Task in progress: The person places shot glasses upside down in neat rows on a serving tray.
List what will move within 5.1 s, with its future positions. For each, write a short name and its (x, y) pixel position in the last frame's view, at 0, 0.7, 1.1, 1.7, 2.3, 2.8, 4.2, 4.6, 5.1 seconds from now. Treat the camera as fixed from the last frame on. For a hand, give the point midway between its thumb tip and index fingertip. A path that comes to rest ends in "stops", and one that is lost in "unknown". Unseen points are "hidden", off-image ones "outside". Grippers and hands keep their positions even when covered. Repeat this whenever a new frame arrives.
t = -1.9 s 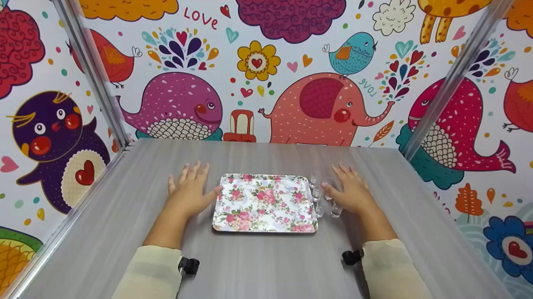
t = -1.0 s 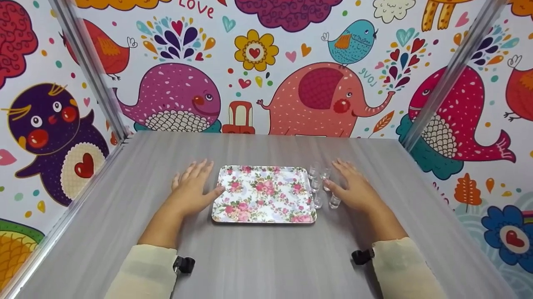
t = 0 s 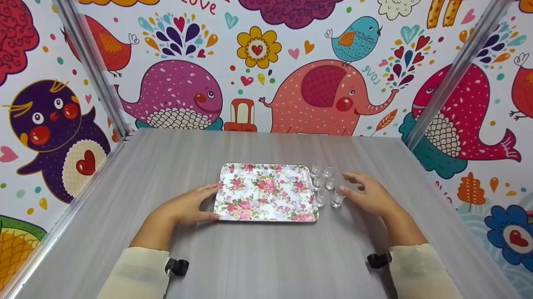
clear shot glass: (337, 199) (339, 198) (339, 197) (338, 186) (308, 173) (267, 172) (241, 172) (240, 175) (239, 189)
right hand: (340, 186) (335, 205) (336, 207) (334, 195) (304, 184) (263, 183) (242, 181) (242, 182) (235, 191)

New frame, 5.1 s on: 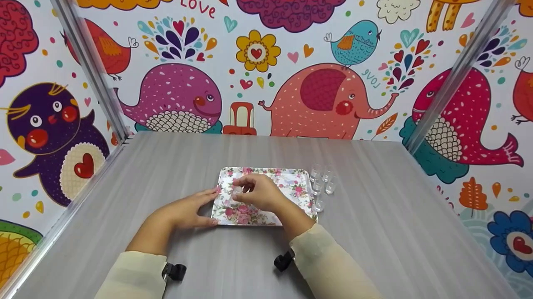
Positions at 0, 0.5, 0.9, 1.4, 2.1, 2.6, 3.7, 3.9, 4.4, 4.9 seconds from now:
right hand: (233, 196) (231, 204) (232, 198) (254, 179) (302, 173) (325, 173) (329, 189) (329, 192) (330, 192) (331, 187)

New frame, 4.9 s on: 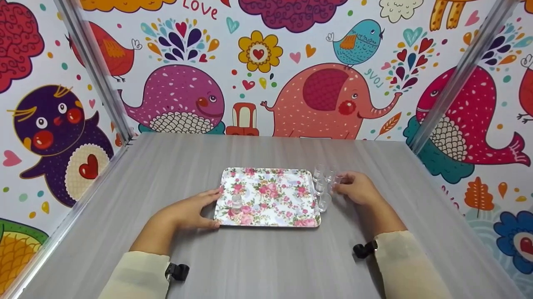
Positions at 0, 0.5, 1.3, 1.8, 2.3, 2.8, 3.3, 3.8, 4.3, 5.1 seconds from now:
clear shot glass: (335, 182) (334, 175) (298, 173) (273, 175) (256, 178) (251, 178) (257, 183) (252, 196) (251, 200) (251, 201)
right hand: (334, 187) (330, 182) (294, 183) (269, 185) (254, 188) (253, 187) (252, 186) (249, 198) (247, 203) (290, 166)

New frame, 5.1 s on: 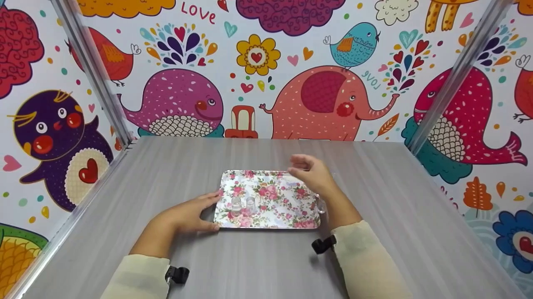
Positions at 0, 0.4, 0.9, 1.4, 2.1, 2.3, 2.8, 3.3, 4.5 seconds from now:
clear shot glass: (329, 178) (329, 178) (329, 178) (329, 178) (330, 176) (329, 176) (331, 176) (330, 167) (277, 177)
right hand: (289, 168) (314, 164) (329, 163) (331, 171) (328, 181) (328, 182) (329, 181) (327, 172) (272, 187)

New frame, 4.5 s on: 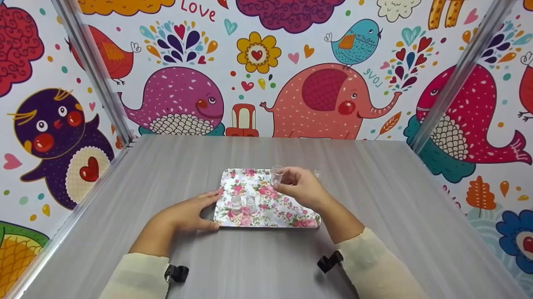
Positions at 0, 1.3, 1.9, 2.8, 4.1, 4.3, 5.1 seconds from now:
clear shot glass: (277, 175) (270, 189) (266, 201) stops
right hand: (273, 186) (266, 191) (262, 204) (288, 183) (323, 197) (321, 202) (322, 212)

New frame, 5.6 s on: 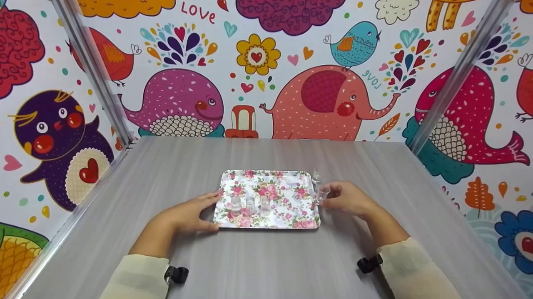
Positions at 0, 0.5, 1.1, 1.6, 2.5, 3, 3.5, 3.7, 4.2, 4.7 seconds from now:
clear shot glass: (321, 195) (309, 185) (285, 178) (282, 180) (282, 182) (284, 191) (281, 201) stops
right hand: (319, 204) (303, 194) (281, 188) (279, 189) (283, 186) (280, 194) (276, 203) (275, 205) (275, 201) (296, 184)

